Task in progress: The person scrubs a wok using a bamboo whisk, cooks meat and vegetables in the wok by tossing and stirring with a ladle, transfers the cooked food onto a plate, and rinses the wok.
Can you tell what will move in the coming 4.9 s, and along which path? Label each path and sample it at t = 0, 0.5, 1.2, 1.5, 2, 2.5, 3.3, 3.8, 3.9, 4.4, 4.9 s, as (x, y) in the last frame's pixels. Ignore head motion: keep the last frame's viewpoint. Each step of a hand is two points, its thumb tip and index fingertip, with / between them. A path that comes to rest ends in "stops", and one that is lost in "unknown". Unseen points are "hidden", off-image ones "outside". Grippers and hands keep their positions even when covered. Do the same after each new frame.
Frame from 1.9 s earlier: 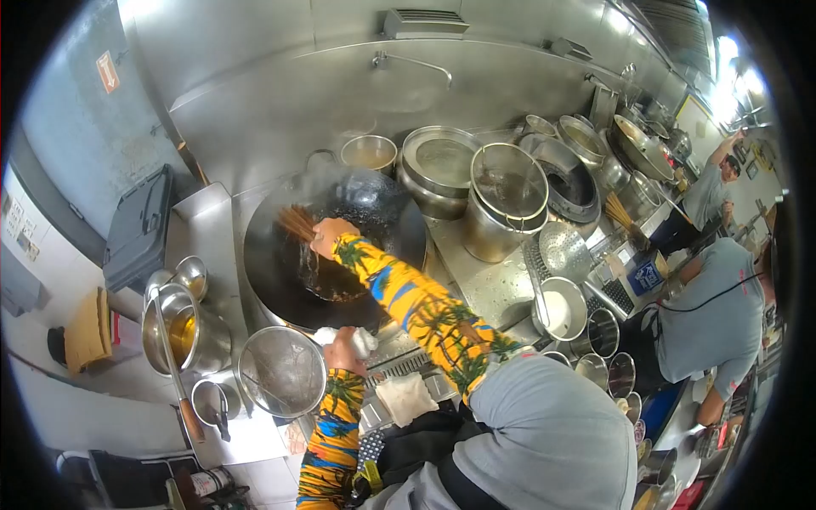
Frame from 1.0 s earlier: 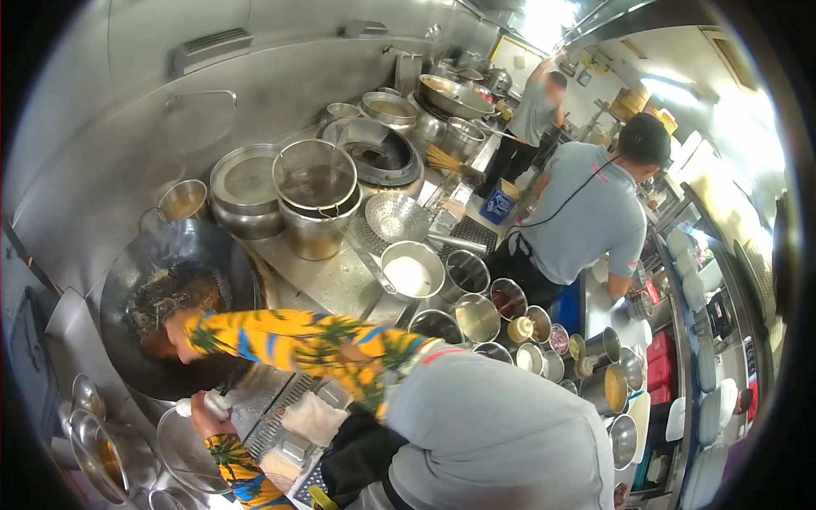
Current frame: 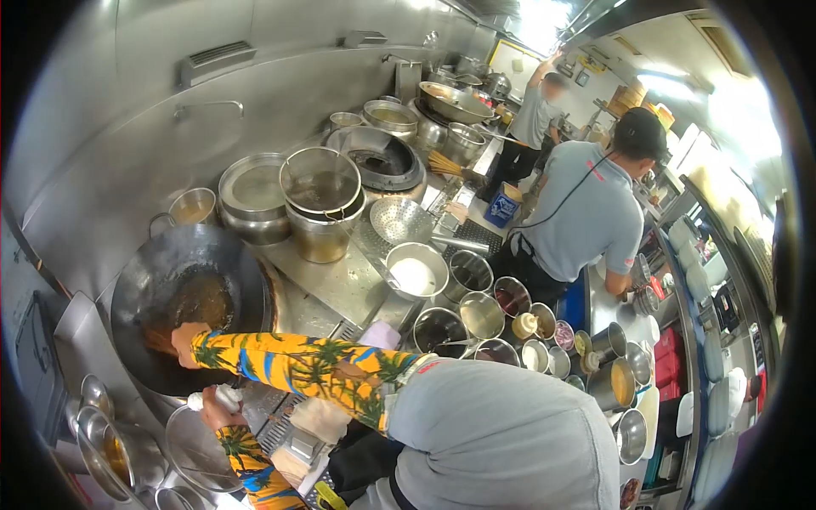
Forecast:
large black wok: (189, 310) (190, 311) (191, 310) (192, 310) (178, 332) (179, 326) (223, 319) (189, 326) (188, 322) (187, 312) (187, 312)
bamboo whisk: (163, 339) (219, 265) (183, 371) (148, 317) (286, 304) (336, 264) (272, 290) (316, 333) (329, 316) (330, 330) (330, 330)
white cloth: (217, 399) (218, 399) (223, 397) (220, 397) (197, 431) (187, 442) (259, 469) (220, 420) (232, 405) (275, 494) outside
left hand: (208, 383)/(214, 384) (210, 384)/(213, 385) (220, 386)/(227, 388) (212, 383)/(220, 385) (190, 420)/(198, 424) (186, 434)/(174, 431) (264, 458)/(218, 454) (214, 405)/(214, 405) (227, 393)/(225, 394) (277, 495)/(270, 481) outside
right hand: (188, 356)/(187, 348) (249, 298)/(248, 292) (211, 382)/(193, 366) (162, 341)/(167, 335) (320, 330)/(316, 309) (366, 286)/(364, 270) (291, 307)/(292, 296) (343, 343)/(337, 322) (354, 334)/(348, 317) (229, 407)/(218, 387) (120, 487)/(121, 484)

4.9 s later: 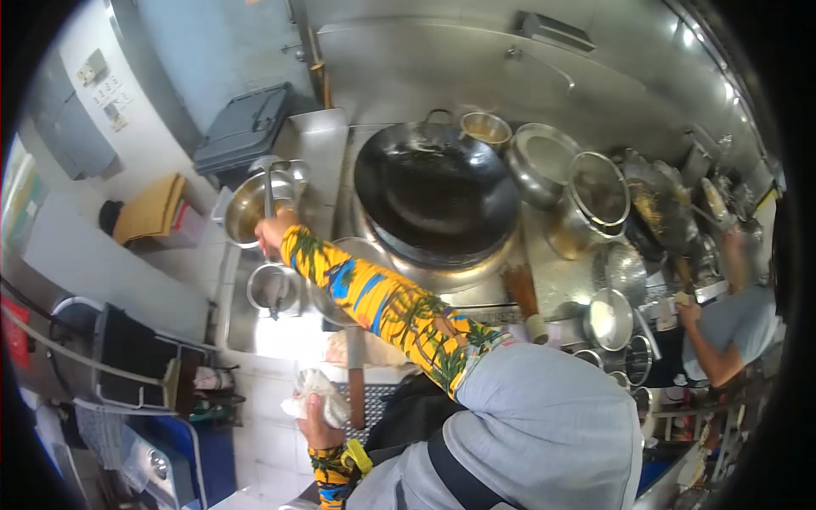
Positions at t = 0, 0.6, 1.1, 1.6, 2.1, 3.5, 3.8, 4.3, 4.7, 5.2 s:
bamboo whisk: (524, 296) (524, 296) (524, 296) (524, 296) (524, 296) (531, 298) (531, 304) (535, 325) (531, 339) (545, 375)
white cloth: (319, 398) (373, 336) (369, 350) (398, 330) (338, 354) (444, 262) (432, 261) (424, 254) (419, 249) (425, 256)
long steel ladle: (270, 204) (556, 149) (578, 172) (553, 225) (452, 174) hidden hidden hidden hidden hidden
left hand: (308, 398)/(310, 383) (379, 333)/(372, 320) (380, 346)/(372, 335) (408, 329)/(405, 321) (349, 352)/(347, 341) (445, 236)/(446, 246) (435, 242)/(434, 245) (427, 234)/(431, 239) (423, 232)/(430, 233) (441, 257)/(437, 235)
right hand: (259, 226)/(261, 226) (558, 183)/(562, 164) (593, 171)/(584, 171) (595, 259)/(578, 254) (495, 280)/(495, 231) (532, 336)/(542, 316) (533, 330)/(541, 319) (545, 353)/(545, 346) (543, 370)/(539, 362) (558, 413)/(553, 407)

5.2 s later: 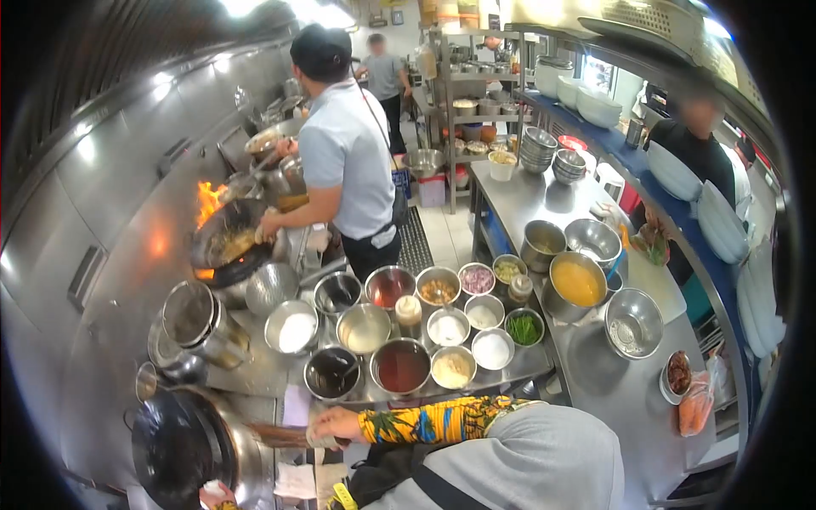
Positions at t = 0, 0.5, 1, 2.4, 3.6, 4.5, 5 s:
large black wok: (176, 450) (176, 442) (176, 452) (176, 456) (168, 462) (167, 469) (170, 461)
bamboo whisk: (289, 436) (305, 438) (305, 438) (155, 440) (168, 477) (194, 484) (188, 446)
white cloth: (214, 491) (211, 486) (213, 492) (215, 490) (210, 503) (205, 506) (213, 504)
left hand: (215, 479)/(198, 479) (213, 479)/(207, 479) (198, 480)/(200, 476) (226, 483)/(205, 484) (204, 494)/(208, 493) (200, 500)/(205, 499) (209, 500)/(212, 500)
right hand: (316, 435)/(313, 436) (336, 434)/(335, 437) (331, 435)/(330, 436) (174, 444)/(154, 427) (179, 478)/(172, 473) (198, 475)/(188, 470) (183, 434)/(181, 431)

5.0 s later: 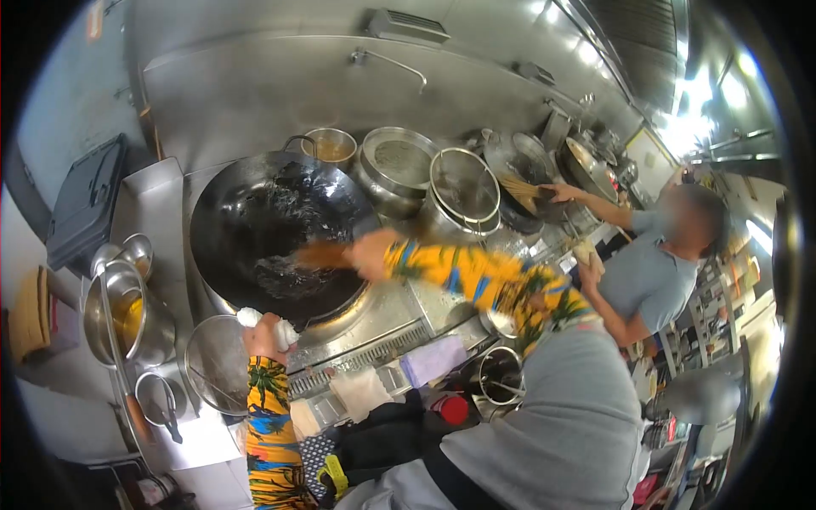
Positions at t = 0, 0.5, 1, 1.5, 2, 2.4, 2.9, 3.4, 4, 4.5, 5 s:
large black wok: (284, 236) (280, 240) (270, 241) (355, 231) (285, 246) (286, 240) (288, 235) stops
bamboo whisk: (328, 256) (292, 304) (375, 202) (393, 221) (426, 62) (284, 269) (354, 163) (389, 201) (413, 320) stops
white cloth: (269, 325) (244, 331) (222, 324) (359, 369) (264, 340) (293, 326) (301, 323) (306, 406) (307, 412) stops
left hand: (273, 319)/(273, 319) (252, 322)/(249, 324) (245, 324)/(236, 321) (370, 370)/(337, 325) (280, 327)/(276, 328) (303, 311)/(292, 316) (312, 309)/(308, 313) (324, 414)/(292, 394) (357, 418)/(337, 388) (487, 487)/(495, 471) outside
right hand: (358, 256)/(354, 247) (340, 318)/(336, 312) (402, 233)/(406, 210) (397, 254)/(411, 243) (425, 95)/(448, 84) (334, 260)/(324, 247) (350, 207)/(350, 195) (406, 251)/(412, 227) (467, 395)/(468, 378) (498, 499)/(513, 484) outside

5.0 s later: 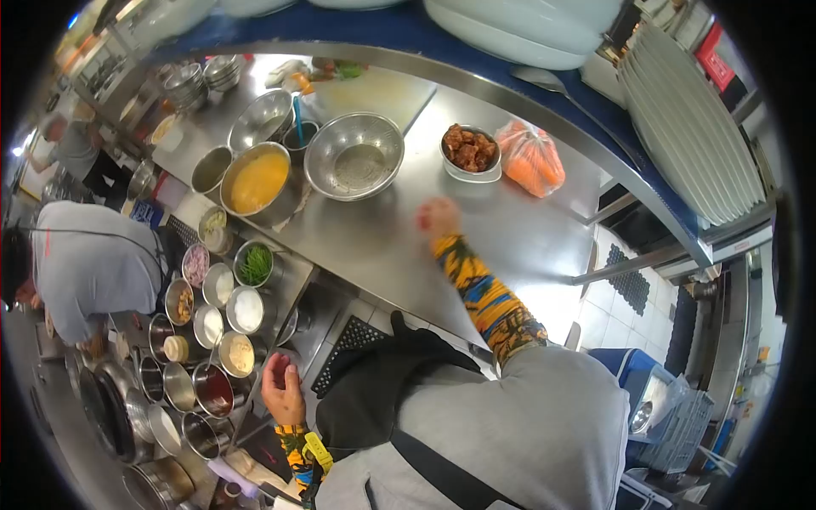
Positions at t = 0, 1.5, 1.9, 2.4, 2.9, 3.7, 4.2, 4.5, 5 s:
small steel bowl: (471, 152) (306, 347) (270, 410) outside outside outside outside stops
browned meat pieces: (469, 148) (308, 347) (277, 405) (264, 500) outside outside outside stops
left hand: (291, 368)/(280, 355) (302, 402)/(295, 393) (285, 450)/(264, 428) outside outside outside outside outside outside
right hand: (428, 196)/(424, 200) (312, 330)/(304, 321) (267, 393)/(259, 386) (237, 478)/(242, 476) (263, 466)/(268, 465) (266, 456)/(264, 451) (275, 454)/(269, 451) (275, 456)/(268, 453) (299, 476)/(298, 473)

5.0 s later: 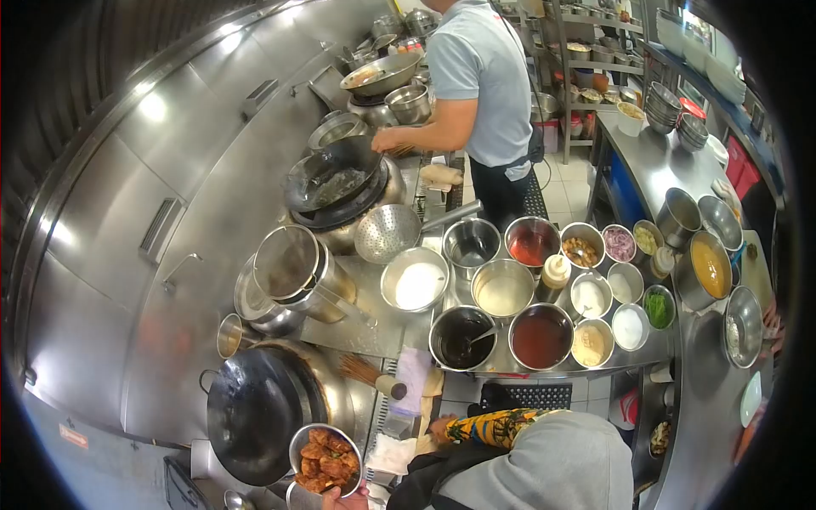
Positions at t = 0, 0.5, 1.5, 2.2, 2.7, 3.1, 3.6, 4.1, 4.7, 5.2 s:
long steel ladle: hidden hidden hidden hidden hidden hidden hidden hidden outside (329, 500)
small steel bowl: (325, 460) (297, 473) hidden (651, 419) (732, 418) stops
browned meat pieces: (325, 462) (296, 476) (273, 413) stops
left hand: (335, 487)/(327, 471) (309, 500)/(305, 485) (278, 439)/(253, 430) (598, 433)/(590, 406) (676, 420)/(669, 391) (420, 472)/(387, 465) (364, 500)/(345, 496) outside/(340, 509) outside (415, 499)/(400, 485)
right hand: (437, 441)/(435, 435) (438, 398)/(433, 387) (570, 405)/(575, 404) (650, 487)/(640, 478) (672, 473)/(664, 461) (638, 479)/(629, 468) (552, 498)/(538, 487) outside/(459, 506) (492, 487)/(478, 482) (498, 484)/(477, 475)

